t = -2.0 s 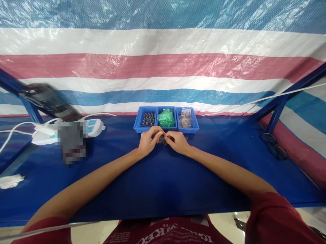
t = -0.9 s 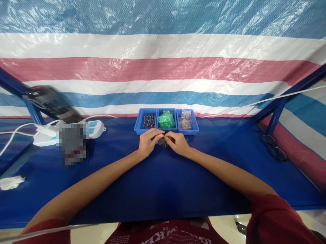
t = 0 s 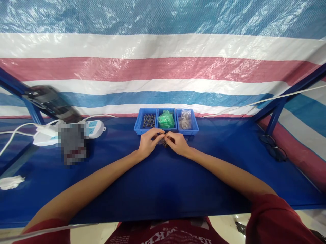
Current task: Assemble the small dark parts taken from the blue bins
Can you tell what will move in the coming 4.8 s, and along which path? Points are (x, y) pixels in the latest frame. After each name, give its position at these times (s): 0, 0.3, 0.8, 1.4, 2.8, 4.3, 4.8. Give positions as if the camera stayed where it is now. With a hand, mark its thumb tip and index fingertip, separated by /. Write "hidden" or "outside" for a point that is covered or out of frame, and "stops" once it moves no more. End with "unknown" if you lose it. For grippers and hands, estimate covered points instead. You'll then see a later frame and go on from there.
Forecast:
small dark part: (166, 134) (167, 135) (166, 134) (165, 135) (156, 124) hidden hidden
left hand: (163, 136)/(163, 133) (164, 137)/(166, 134) (164, 136)/(165, 132) (164, 135)/(164, 134) (156, 126)/(156, 122) (150, 140)/(154, 140) (168, 143)/(169, 142)

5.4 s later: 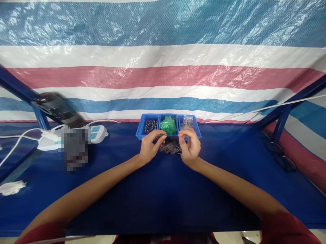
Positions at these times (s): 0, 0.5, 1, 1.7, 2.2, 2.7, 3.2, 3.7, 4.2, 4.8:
right hand: (183, 138)/(178, 135) (169, 142)/(168, 142) (170, 140)/(170, 143) (169, 140)/(171, 148) (169, 141)/(169, 144) stops

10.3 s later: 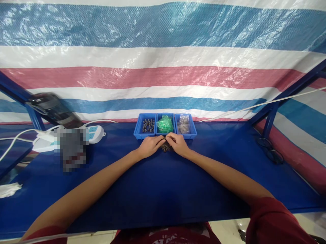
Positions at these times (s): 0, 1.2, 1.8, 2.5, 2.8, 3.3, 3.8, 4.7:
small dark part: (166, 138) (164, 137) (154, 124) hidden hidden hidden hidden hidden
small dark part: hidden hidden hidden hidden hidden hidden (167, 147) (163, 139)
left hand: (164, 141)/(162, 144) (162, 140)/(164, 137) (155, 127)/(154, 125) (153, 138)/(151, 135) (154, 136)/(153, 135) (165, 153)/(164, 143) (165, 151)/(166, 146) (161, 142)/(163, 138)

